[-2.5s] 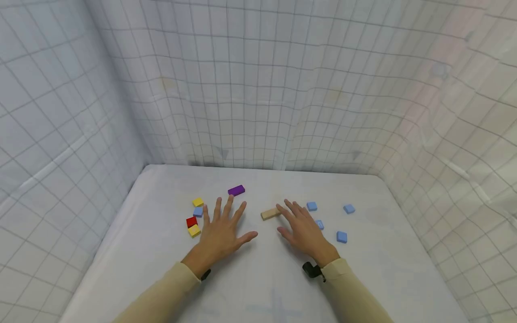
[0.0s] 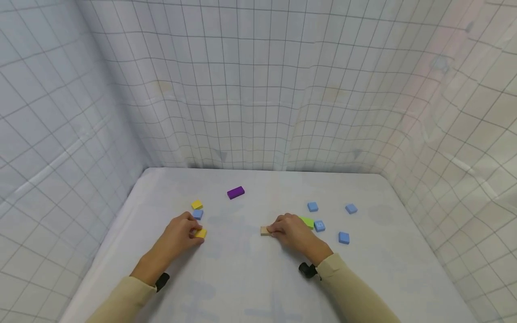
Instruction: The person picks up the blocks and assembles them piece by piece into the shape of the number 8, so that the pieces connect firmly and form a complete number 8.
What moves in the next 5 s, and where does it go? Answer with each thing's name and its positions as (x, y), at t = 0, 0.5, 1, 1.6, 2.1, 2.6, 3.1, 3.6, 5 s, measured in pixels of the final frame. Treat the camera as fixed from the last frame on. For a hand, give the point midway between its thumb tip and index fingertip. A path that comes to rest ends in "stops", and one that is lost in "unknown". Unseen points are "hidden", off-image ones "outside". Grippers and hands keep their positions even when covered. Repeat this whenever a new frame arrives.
yellow square block: (201, 233) (213, 230) (226, 227) (234, 225) (242, 222) (247, 221) (253, 221) stops
left hand: (194, 234) (205, 232) (219, 229) (227, 227) (235, 224) (240, 224) (245, 223) stops

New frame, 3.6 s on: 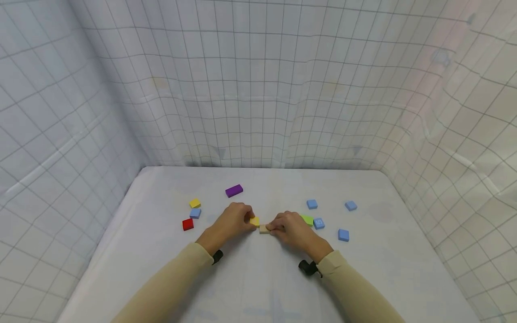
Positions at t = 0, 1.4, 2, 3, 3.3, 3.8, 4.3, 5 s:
left hand: (246, 223) (247, 223) (247, 223) (235, 218) (225, 216) (205, 216) (188, 221) (181, 226)

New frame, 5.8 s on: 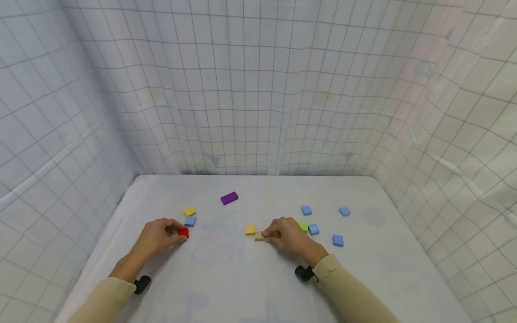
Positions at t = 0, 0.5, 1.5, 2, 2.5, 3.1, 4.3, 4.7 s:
red square block: (183, 232) (186, 234) (188, 235) (194, 237) (204, 237) (220, 240) (240, 242) (244, 241)
left hand: (177, 234) (179, 235) (182, 236) (189, 238) (199, 240) (214, 242) (234, 243) (238, 244)

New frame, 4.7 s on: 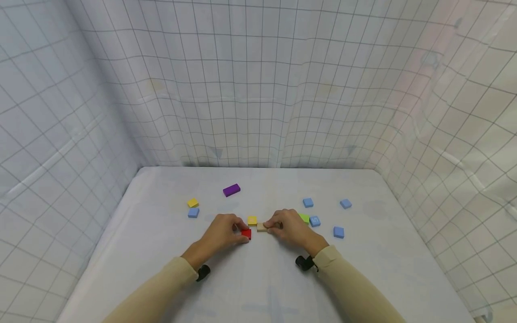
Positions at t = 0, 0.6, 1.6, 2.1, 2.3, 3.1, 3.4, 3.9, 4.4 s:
right hand: (258, 228) (258, 228) (258, 228) (258, 228) (257, 227) (260, 226) (270, 222) (291, 218) (304, 223)

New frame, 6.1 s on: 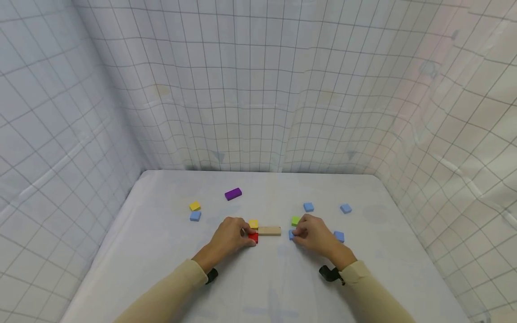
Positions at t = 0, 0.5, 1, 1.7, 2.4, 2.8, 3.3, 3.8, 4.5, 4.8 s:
light blue square block: (292, 234) (287, 230) (285, 227) stops
right hand: (286, 238) (280, 233) (278, 231) (278, 228) (277, 227) (277, 227) (276, 228) (277, 228) (281, 226) (290, 227)

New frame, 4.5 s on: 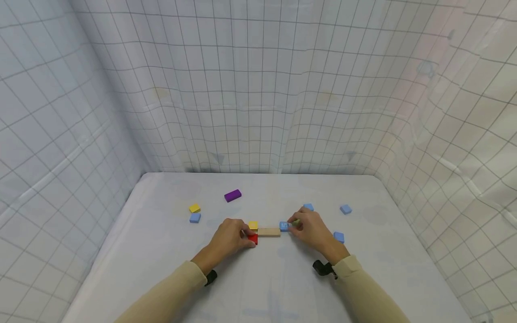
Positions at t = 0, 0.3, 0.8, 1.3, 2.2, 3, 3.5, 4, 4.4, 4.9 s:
blue square block: (339, 237) (339, 237) (339, 237) (339, 237) (339, 238) (332, 241) (324, 243) (316, 242) (311, 243) (301, 243)
right hand: (281, 227) (289, 228) (307, 231) (323, 235) (330, 240) (324, 244) (315, 246) (308, 245) (303, 245) (294, 245)

